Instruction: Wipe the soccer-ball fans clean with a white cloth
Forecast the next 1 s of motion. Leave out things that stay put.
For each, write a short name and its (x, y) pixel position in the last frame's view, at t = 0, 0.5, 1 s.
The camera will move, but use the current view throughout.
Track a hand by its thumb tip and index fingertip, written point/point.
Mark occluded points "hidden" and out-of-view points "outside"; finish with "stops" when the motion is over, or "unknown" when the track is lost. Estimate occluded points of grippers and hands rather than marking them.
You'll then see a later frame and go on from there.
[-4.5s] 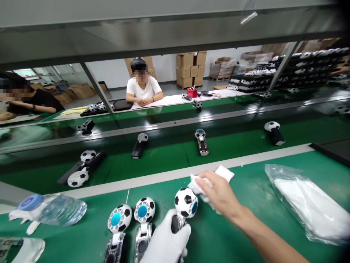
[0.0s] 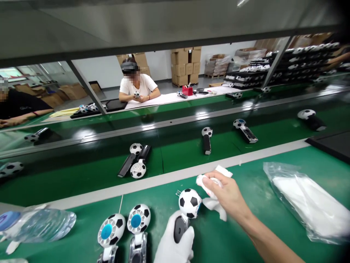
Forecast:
soccer-ball handheld fan: (185, 218) (182, 214) (180, 209)
white wiping cloth: (211, 194) (206, 203) (201, 198)
right hand: (204, 178)/(203, 184) (188, 187)/(189, 192) (197, 179)/(192, 182)

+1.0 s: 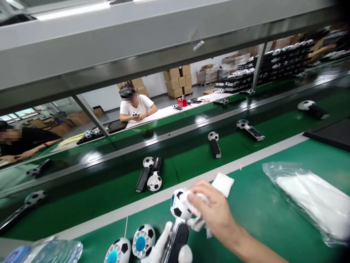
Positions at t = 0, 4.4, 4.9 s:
white wiping cloth: (198, 210) (207, 210) (206, 216)
right hand: (193, 191)/(189, 195) (201, 205)/(201, 206) (201, 207)/(200, 210)

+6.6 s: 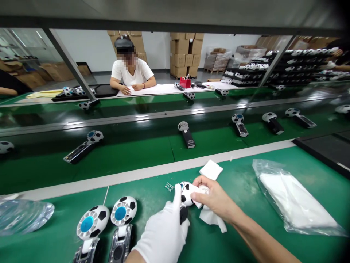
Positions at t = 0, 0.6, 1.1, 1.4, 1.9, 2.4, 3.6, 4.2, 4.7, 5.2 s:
soccer-ball handheld fan: (184, 209) (183, 208) (182, 209) (177, 210) (170, 185) (164, 166) (174, 163) (161, 183) (145, 204) (144, 187)
white wiping cloth: (208, 207) (207, 204) (200, 190) (206, 189) (198, 186) (188, 188) (201, 189) (179, 220) (175, 185) (172, 165)
left hand: (182, 219)/(178, 190) (182, 217)/(178, 190) (184, 218)/(178, 191) (183, 212)/(179, 198) unknown
right hand: (193, 195)/(195, 189) (193, 189)/(194, 186) (193, 185)/(191, 189) (199, 176)/(199, 181) (196, 177)/(190, 179) (188, 185)/(184, 186) (190, 192)/(183, 181) (144, 171)/(133, 169) (152, 162)/(142, 153) (168, 145)/(167, 144)

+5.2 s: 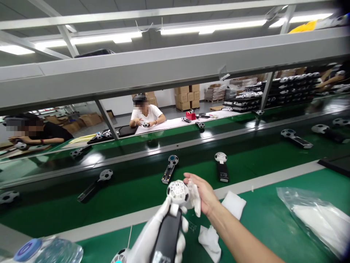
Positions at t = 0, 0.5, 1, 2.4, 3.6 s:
soccer-ball handheld fan: (171, 221) (145, 181) stops
soccer-ball handheld fan: (170, 169) (175, 166) (187, 178) outside outside
white wiping cloth: (194, 197) (230, 213) hidden (199, 253) (221, 241)
left hand: (172, 211)/(173, 212) (177, 173)/(168, 161) (193, 181)/(190, 174) outside outside/(191, 254)
right hand: (188, 177)/(187, 176) (225, 198)/(217, 209) unknown

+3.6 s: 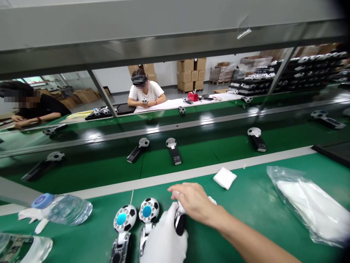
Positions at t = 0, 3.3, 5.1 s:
soccer-ball handheld fan: (180, 221) (182, 213) hidden
white wiping cloth: (211, 202) (209, 205) (201, 193)
left hand: (188, 222)/(184, 211) (190, 223)/(187, 220) unknown
right hand: (175, 196)/(168, 198) (215, 204)/(211, 200) (194, 185)/(195, 190)

